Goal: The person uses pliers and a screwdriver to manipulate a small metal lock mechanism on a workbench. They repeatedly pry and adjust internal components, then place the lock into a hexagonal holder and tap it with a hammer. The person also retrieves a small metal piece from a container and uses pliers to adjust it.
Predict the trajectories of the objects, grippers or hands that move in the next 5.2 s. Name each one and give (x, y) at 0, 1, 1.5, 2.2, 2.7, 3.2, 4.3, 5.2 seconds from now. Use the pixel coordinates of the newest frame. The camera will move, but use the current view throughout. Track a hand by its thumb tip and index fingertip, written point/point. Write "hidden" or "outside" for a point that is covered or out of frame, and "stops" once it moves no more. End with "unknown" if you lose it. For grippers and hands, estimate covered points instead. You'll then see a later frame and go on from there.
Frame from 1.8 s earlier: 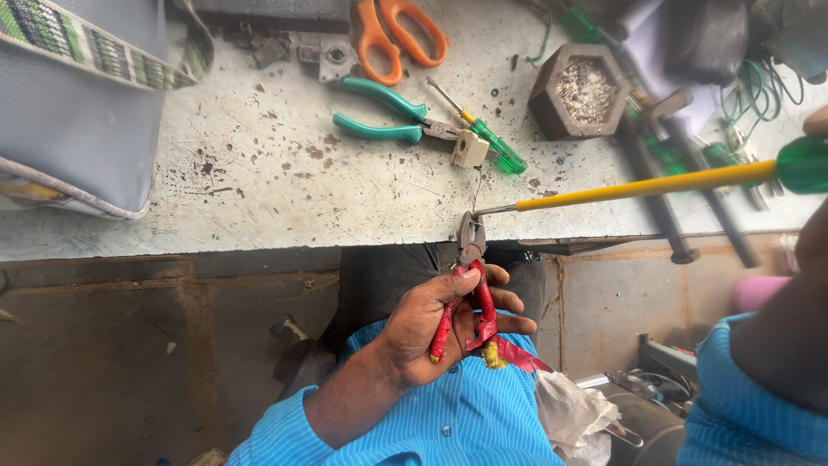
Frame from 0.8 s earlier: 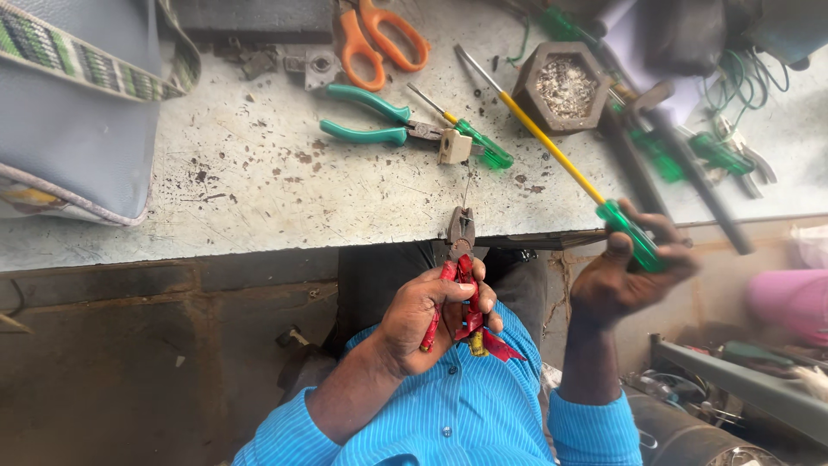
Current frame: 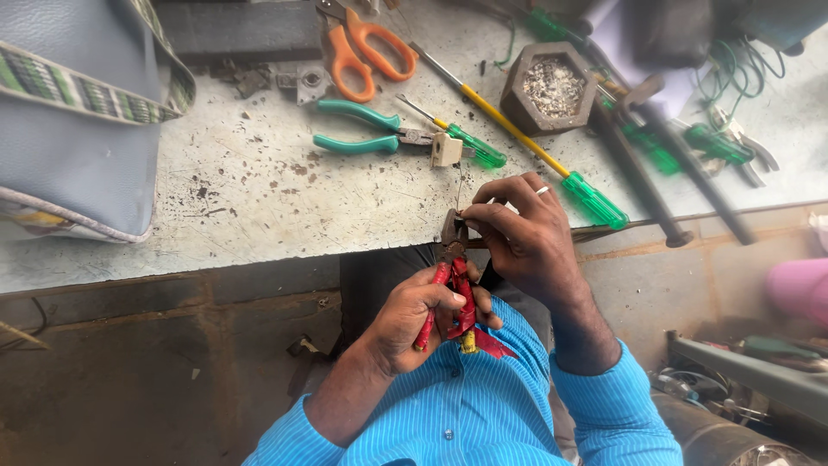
red-handled combination pliers: (450, 267) (440, 265) (434, 261) (435, 264) (439, 265) (440, 263) (439, 265) (445, 261)
small beige switch block: (446, 150) (452, 127) (481, 151) (522, 186) stops
small metal terminal with thin wire: (458, 215) (457, 185) (456, 169) (445, 205) (448, 208) (455, 204) (451, 213) (464, 208)
left hand: (458, 296)/(477, 274) (453, 300)/(471, 266) (445, 299)/(462, 262) (451, 294)/(462, 263) (464, 296)/(450, 266) (464, 290)/(450, 264) (457, 292)/(449, 265) (458, 298)/(442, 255)
right hand: (477, 229)/(470, 214) (465, 182)/(460, 183) (467, 182)/(458, 176) (459, 210)/(446, 198) (467, 215)/(448, 200) (462, 209)/(465, 198) (452, 217)/(456, 212) (464, 217)/(470, 209)

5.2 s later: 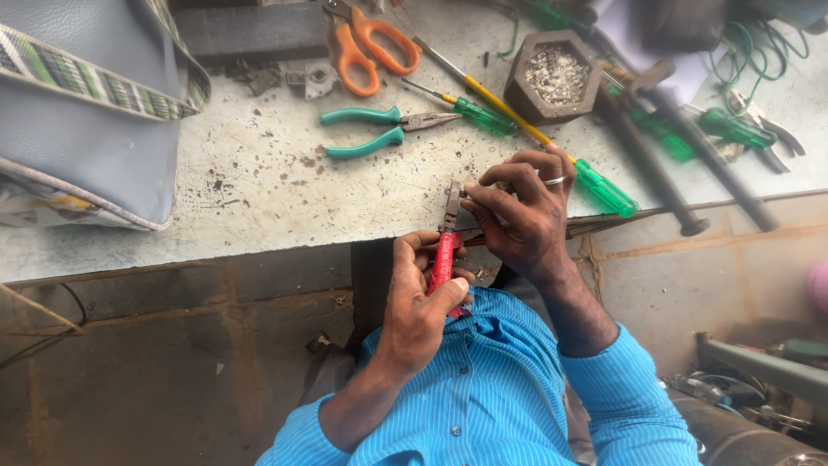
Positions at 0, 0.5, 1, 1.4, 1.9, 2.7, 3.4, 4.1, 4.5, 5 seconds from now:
red-handled combination pliers: (445, 245) (444, 239) (444, 238) (435, 237) (439, 236) (453, 219) (468, 196) (451, 195) (444, 198) (439, 197)
long yellow screwdriver with green handle: (527, 127) (527, 127) (527, 127) (527, 127) (527, 127) (527, 127) (526, 128) (712, 91) (664, 114) (659, 105)
small metal terminal with thin wire: (463, 193) (463, 188) (466, 187) (461, 186) (463, 185) (467, 171) (487, 157) (474, 156) (469, 160) (465, 158)
left hand: (457, 280)/(442, 240) (459, 283)/(441, 239) (460, 273)/(437, 234) (458, 272)/(425, 232) (452, 269)/(427, 226) (508, 307)/(494, 281) (500, 280)/(481, 277) (480, 270)/(449, 284) (469, 268)/(442, 284) (465, 265)/(438, 282)
right hand: (463, 202)/(468, 194) (463, 190)/(470, 189) (467, 191)/(471, 188) (443, 280)/(440, 245) (436, 275)/(446, 242) (443, 249)/(458, 233) (606, 196)/(629, 170) (821, 109)/outside (807, 72)/(826, 36) (799, 56)/(811, 23)

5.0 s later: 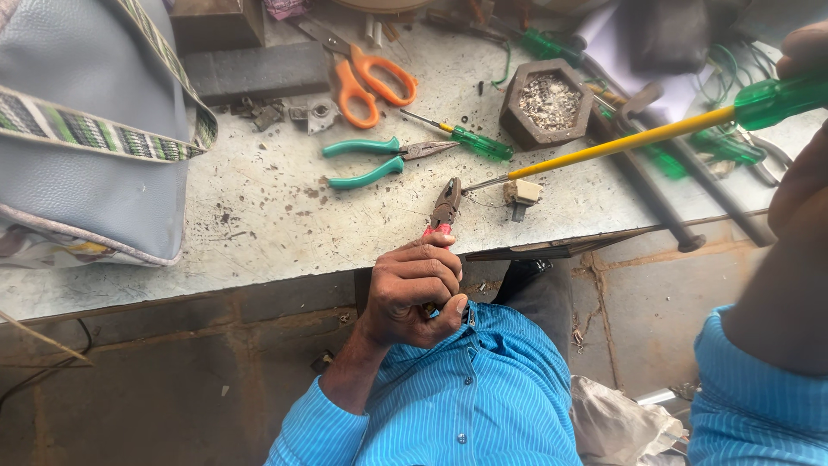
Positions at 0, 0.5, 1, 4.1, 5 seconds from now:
red-handled combination pliers: (440, 229) (438, 229) (436, 227) (413, 206) (423, 197)
long yellow screwdriver with green handle: (647, 137) (623, 123) (566, 91) (607, 104) (612, 121)
small metal terminal with thin wire: (463, 192) (461, 191) (457, 190) (433, 168) (447, 158)
left hand: (467, 296)/(441, 312) (467, 295)/(441, 312) (465, 295)/(440, 311) (440, 266)/(410, 284) (444, 261)/(416, 280)
right hand: (771, 105)/(780, 74) (757, 97)/(762, 71) (745, 73)/(745, 50) outside outside

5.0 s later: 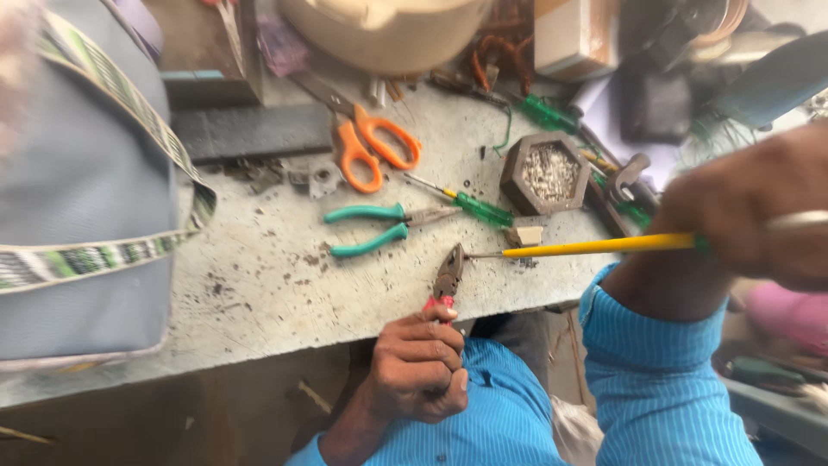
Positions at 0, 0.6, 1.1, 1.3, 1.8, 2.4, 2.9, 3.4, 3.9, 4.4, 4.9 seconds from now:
red-handled combination pliers: (442, 295) (458, 305) (458, 306) (458, 308) (458, 308) (457, 305) (458, 305) (457, 306) (450, 295) (445, 288) (442, 291)
long yellow screwdriver with green handle: (634, 243) (695, 261) (659, 238) (664, 233) (660, 227) (659, 231) (666, 268) (653, 258) (628, 256) (627, 262) (619, 267)
small metal terminal with thin wire: (467, 256) (483, 267) (482, 269) (484, 269) (484, 270) (482, 267) (484, 267) (482, 267) (473, 255) (468, 248) (466, 249)
left hand: (468, 368)/(437, 384) (483, 374)/(456, 392) (480, 376)/(454, 395) (483, 377)/(456, 395) (483, 377)/(456, 396) (486, 376)/(457, 397) (487, 375)/(461, 394) (485, 373)/(459, 392) (480, 361)/(454, 383) (474, 353)/(449, 374) (472, 360)/(443, 378)
right hand: (809, 160)/(767, 153) outside outside outside outside outside outside outside/(825, 219) (819, 260)/(785, 261) (809, 350)/(780, 313) (807, 321)/(769, 287)

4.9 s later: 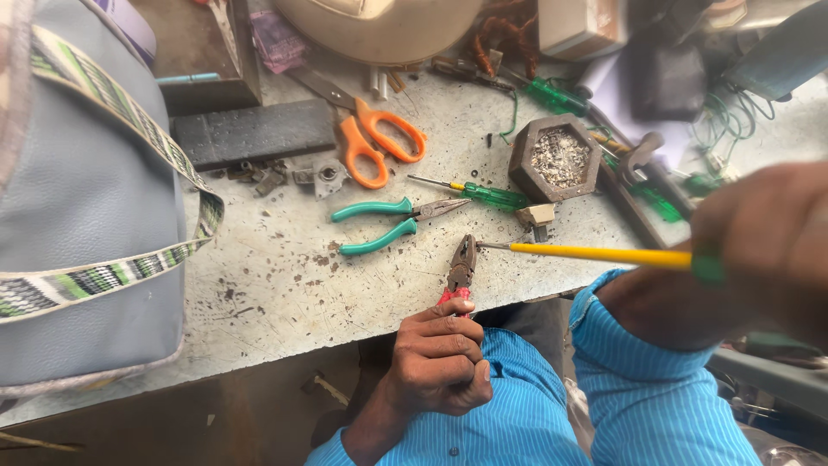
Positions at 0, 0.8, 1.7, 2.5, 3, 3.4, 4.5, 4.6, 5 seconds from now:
red-handled combination pliers: (457, 289) (460, 294) (469, 305) (478, 310) (483, 312) (487, 313) (490, 314) (492, 316) (484, 325)
long yellow screwdriver with green handle: (640, 258) (661, 253) (668, 295) (681, 270) (696, 287) (701, 283) (749, 314) (727, 278) (754, 356)
small metal terminal with thin wire: (479, 245) (482, 251) (492, 266) (502, 272) (507, 274) (512, 275) (516, 277) (517, 279) (509, 287)
left hand: (491, 358)/(461, 377) (495, 361)/(466, 381) (499, 375)/(469, 394) (507, 378)/(480, 399) (510, 380)/(485, 400) (512, 378)/(484, 398) (512, 380)/(489, 400) (513, 380)/(486, 402) (510, 394)/(482, 412)
right hand: outside/(804, 274) outside outside/(810, 346) outside outside outside outside outside outside

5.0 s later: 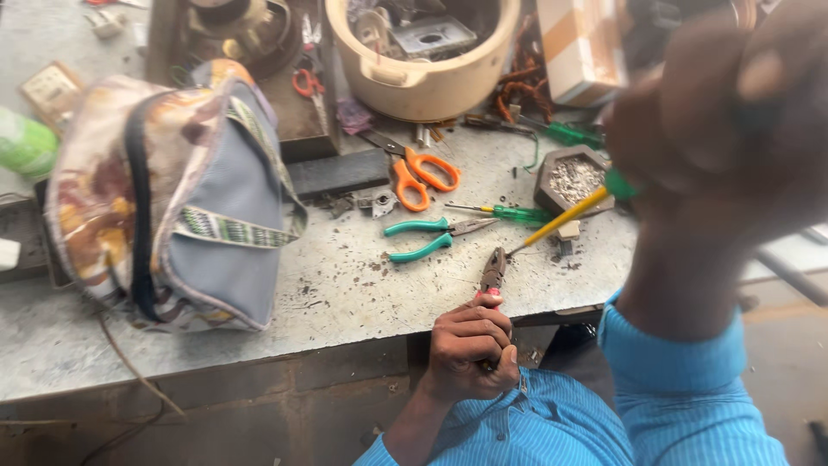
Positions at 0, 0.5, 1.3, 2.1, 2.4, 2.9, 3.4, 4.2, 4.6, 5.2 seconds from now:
long yellow screwdriver with green handle: (595, 198) (611, 200) (630, 184) (608, 166) (598, 161) (586, 162) (658, 160) (626, 184) stops
small metal terminal with thin wire: (508, 255) (511, 257) (526, 254) (522, 251) (524, 253) (525, 253) (523, 248) (519, 249) hidden hidden
right hand: (805, 93)/(704, 107) (809, 147)/(722, 147) outside/(759, 102) (601, 187)/(595, 176) (622, 176)/(574, 168) (617, 179)/(571, 172) (682, 172)/(634, 169) (521, 254)/(526, 243) (516, 255)/(512, 247) (515, 258)/(507, 248)

